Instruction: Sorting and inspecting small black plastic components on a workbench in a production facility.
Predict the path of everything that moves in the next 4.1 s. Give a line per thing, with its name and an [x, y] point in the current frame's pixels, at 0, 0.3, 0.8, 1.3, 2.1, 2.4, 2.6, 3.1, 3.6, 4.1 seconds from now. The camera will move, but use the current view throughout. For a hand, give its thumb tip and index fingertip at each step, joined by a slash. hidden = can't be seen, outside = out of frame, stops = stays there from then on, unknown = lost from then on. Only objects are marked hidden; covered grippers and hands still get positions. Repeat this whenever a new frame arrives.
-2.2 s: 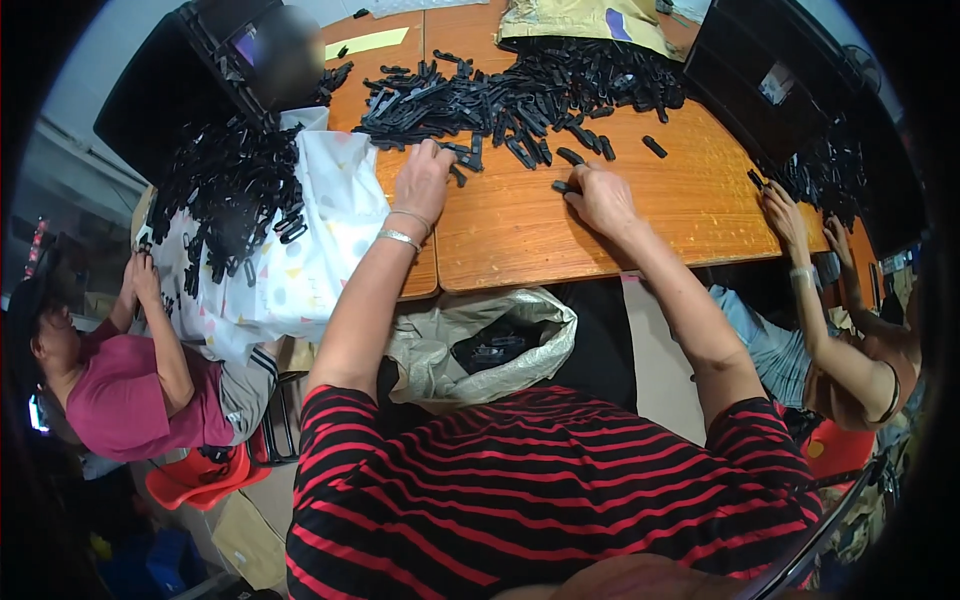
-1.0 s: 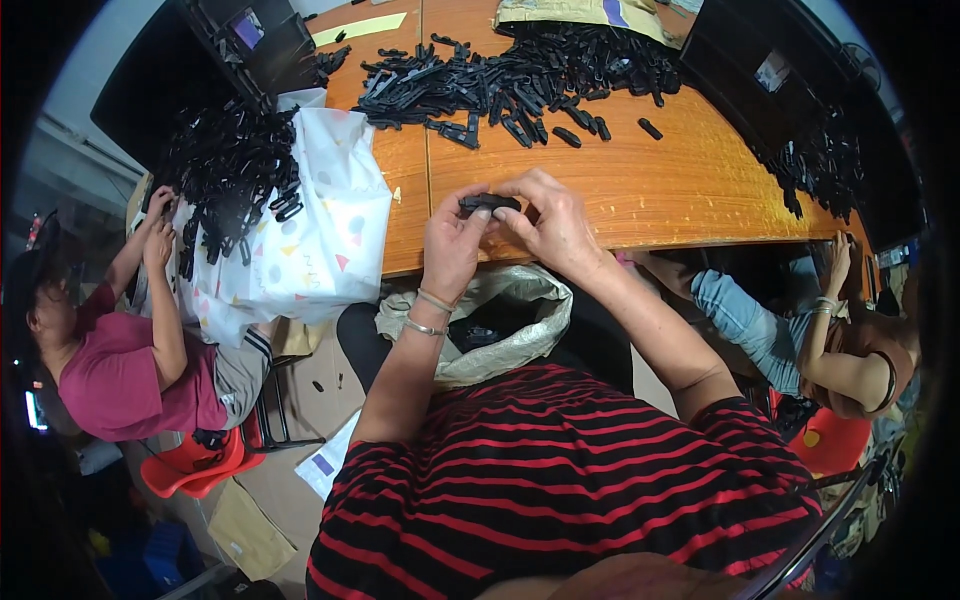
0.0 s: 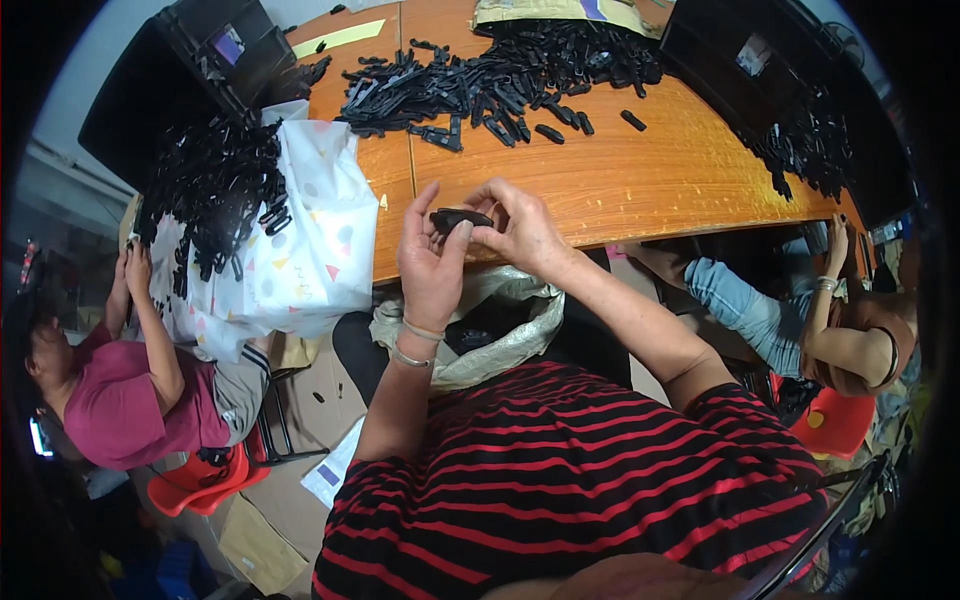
long black plastic clip: [437, 138] [437, 138] [437, 138] [442, 150] [476, 186] [472, 184] [469, 177] [474, 185] [451, 206] hidden
black oval plastic cover: [549, 133] [549, 133] [549, 133] [550, 149] [491, 174] [494, 171] [488, 175] [483, 183] [460, 202] hidden
left hand: [467, 224]/[449, 193] [465, 234]/[457, 211] [470, 269]/[468, 251] [436, 151]/[434, 141] [482, 192]/[472, 159] [479, 189]/[470, 161] [481, 187]/[470, 159] [493, 196]/[480, 167] [472, 209]/[465, 193] [458, 266]/[460, 252]
right hand: [471, 235]/[474, 201] [473, 244]/[478, 216] [535, 184]/[542, 172] [553, 155]/[559, 145] [497, 186]/[496, 166] [498, 185]/[498, 164] [494, 191]/[496, 170] [493, 200]/[499, 171] [473, 226]/[485, 194] [516, 177]/[523, 173]

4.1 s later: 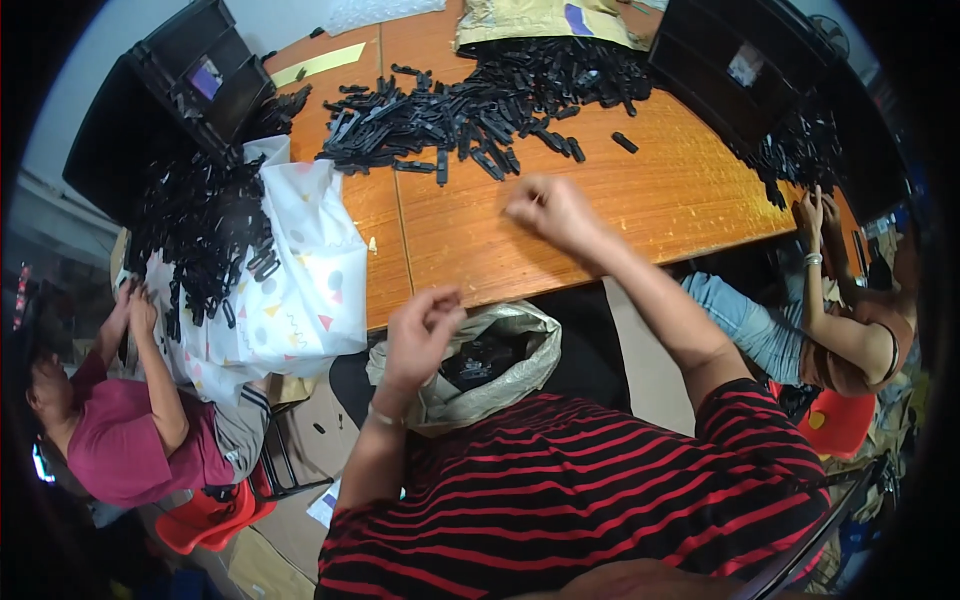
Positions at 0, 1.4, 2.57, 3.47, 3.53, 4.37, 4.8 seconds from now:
long black plastic clip: [415, 167] [472, 233] [447, 247] hidden hidden hidden hidden
black oval plastic cover: hidden [473, 214] [462, 239] hidden hidden hidden hidden
long black plastic clip: [442, 167] [442, 167] [442, 167] hidden hidden [463, 210] [462, 222]
black oval plastic cover: hidden hidden hidden [571, 147] [569, 150] [483, 205] [482, 213]
left hand: [453, 307]/[455, 291] [467, 228]/[460, 200] [471, 249]/[460, 223] [471, 172]/[473, 160] [470, 174]/[472, 164] [473, 212]/[470, 194] [477, 224]/[473, 204]
right hand: [509, 210]/[516, 204] [481, 223]/[484, 203] [474, 257]/[479, 231] [584, 139]/[571, 128] [581, 147]/[567, 138] [492, 211]/[485, 195] [490, 219]/[484, 201]

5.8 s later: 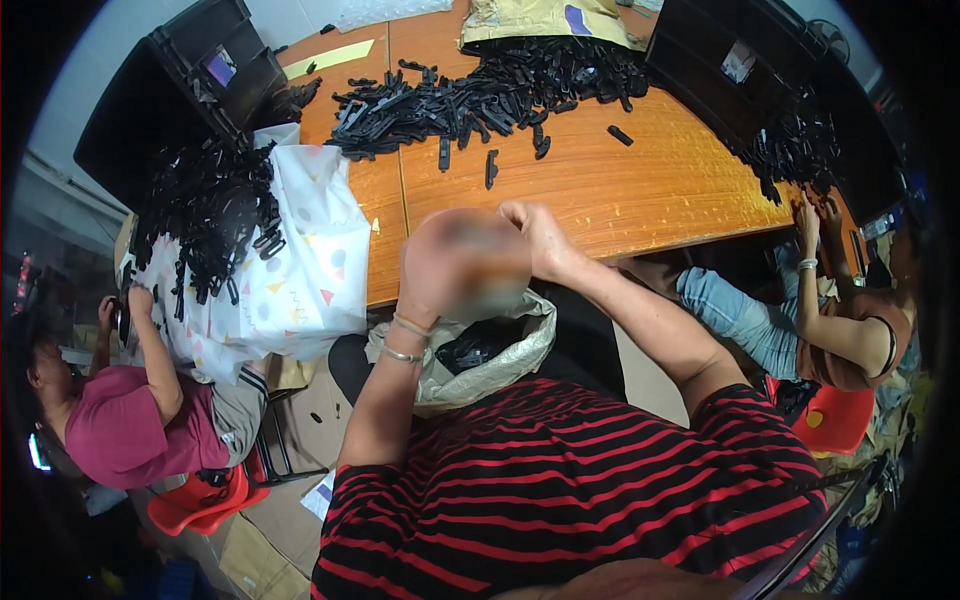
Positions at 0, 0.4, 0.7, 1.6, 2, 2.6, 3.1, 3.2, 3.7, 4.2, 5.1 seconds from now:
long black plastic clip: [490, 168] [490, 168] [492, 163] [497, 174] [495, 170] [500, 194] [487, 189] [484, 190] [487, 200] [476, 238] hidden
black oval plastic cover: [543, 147] [543, 147] [543, 145] [572, 148] [584, 150] [520, 190] [506, 189] [504, 190] [504, 201] [494, 241] hidden
left hand: [473, 239]/[467, 212] [466, 277]/[468, 265] [477, 181]/[490, 170] [485, 176]/[482, 169] [491, 181]/[488, 169] [506, 199]/[503, 177] [499, 199]/[494, 174] [499, 202]/[492, 173] [502, 211]/[494, 183] [484, 236]/[490, 228] [445, 156]/[432, 151]
right hand: [477, 254]/[496, 238] [528, 236]/[531, 226] [540, 150]/[546, 143] [569, 155]/[579, 158] [577, 158]/[587, 150] [516, 201]/[512, 195] [515, 198]/[515, 182] [513, 201]/[511, 184] [496, 213]/[509, 189] [481, 263]/[493, 233] [601, 138]/[613, 134]

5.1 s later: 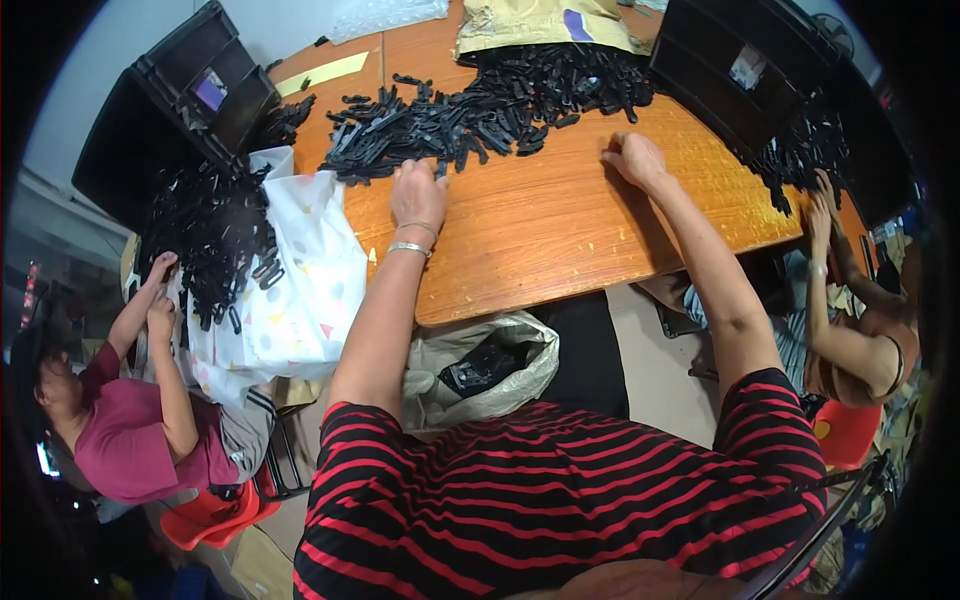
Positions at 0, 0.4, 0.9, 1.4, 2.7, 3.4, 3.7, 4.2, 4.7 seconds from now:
long black plastic clip: [439, 169] [456, 201] [462, 228] [459, 235] [468, 249] hidden hidden hidden hidden
black oval plastic cover: [614, 145] [594, 155] [486, 223] [486, 232] [486, 248] hidden hidden hidden hidden
bunch of black plastic clips: hidden hidden hidden hidden [454, 128] [454, 128] [472, 127] [452, 187] [453, 204]
black oval plastic cover: hidden hidden hidden hidden hidden hidden hidden [538, 168] [539, 208]
left hand: [444, 175]/[431, 169] [452, 209]/[448, 199] [473, 232]/[472, 210] [465, 239]/[466, 213] [478, 257]/[467, 225] [484, 155]/[468, 122] [508, 140]/[495, 110] [485, 210]/[494, 173] [471, 214]/[488, 193]
right hand: [606, 150]/[618, 145] [594, 159]/[606, 152] [489, 226]/[483, 208] [489, 237]/[487, 217] [479, 268]/[500, 237] [498, 315]/[500, 298] [534, 190]/[537, 186] [544, 173]/[545, 161] [538, 219]/[541, 206]

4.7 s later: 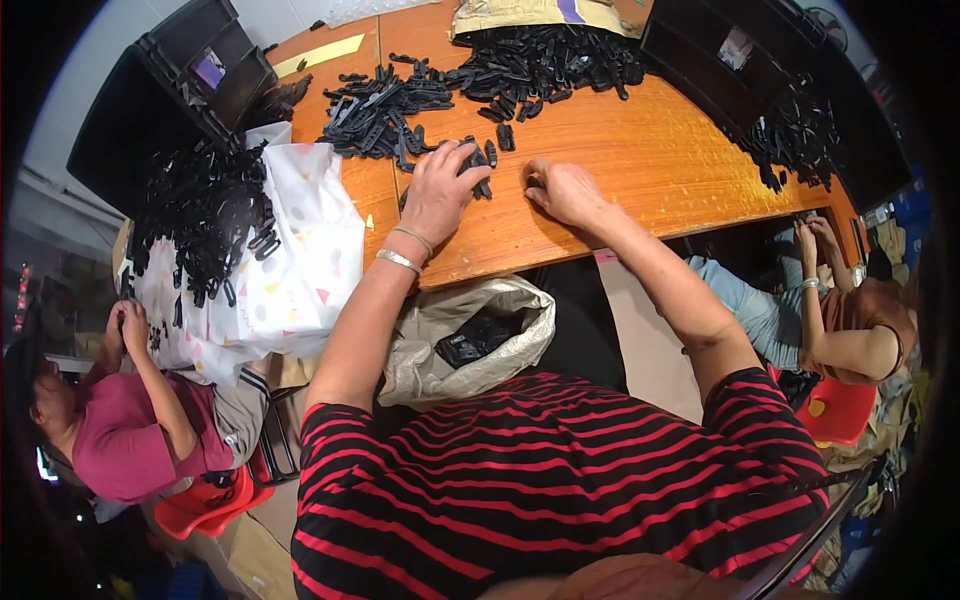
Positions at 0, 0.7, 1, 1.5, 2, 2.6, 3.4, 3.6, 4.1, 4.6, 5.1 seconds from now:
long black plastic clip: hidden [472, 176] [471, 187] [486, 207] [482, 213] [479, 215] [479, 234] [472, 242] hidden hidden hidden
black oval plastic cover: [533, 180] [538, 188] [544, 201] [547, 213] [502, 207] [501, 212] [498, 236] [497, 245] hidden hidden hidden
left hand: [466, 185]/[483, 164] [478, 187]/[468, 171] [494, 191]/[481, 178] [494, 207]/[493, 198] [497, 216]/[495, 205] [489, 220]/[492, 201] [493, 238]/[483, 213] [485, 247]/[473, 223] [442, 205]/[435, 192] [431, 208]/[435, 200] [456, 211]/[451, 195]
right hand: [531, 190]/[534, 178] [547, 194]/[549, 186] [552, 205]/[554, 195] [549, 227]/[558, 209] [507, 217]/[509, 202] [503, 224]/[501, 205] [487, 248]/[496, 221] [481, 257]/[492, 240] [496, 302]/[498, 284] [498, 151]/[495, 149] [517, 179]/[524, 161]

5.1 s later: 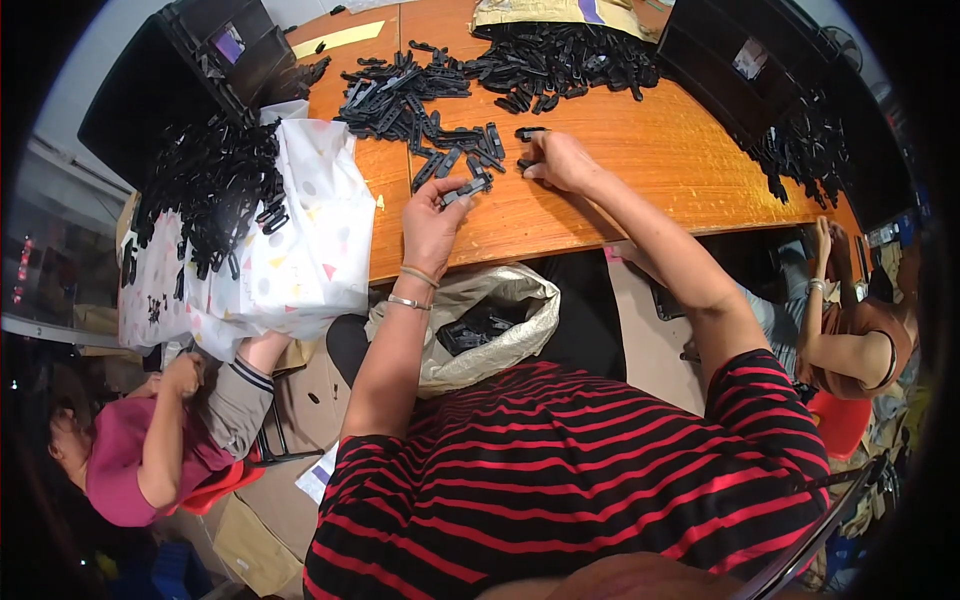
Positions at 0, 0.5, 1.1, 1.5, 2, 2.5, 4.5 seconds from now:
long black plastic clip: [463, 190] [469, 200] [475, 202] [472, 197] [480, 207] [479, 213] hidden
black oval plastic cover: [526, 163] [484, 192] [494, 199] [488, 192] [501, 204] [499, 210] hidden
left hand: [468, 197]/[464, 182] [483, 202]/[479, 187] [484, 207]/[479, 193] [486, 205]/[481, 187] [489, 210]/[485, 191] [485, 220]/[480, 197] [481, 193]/[477, 177]
right hand: [530, 171]/[538, 154] [494, 201]/[491, 182] [505, 201]/[500, 186] [500, 200]/[498, 182] [490, 219]/[500, 190] [489, 229]/[504, 204] [493, 196]/[493, 177]

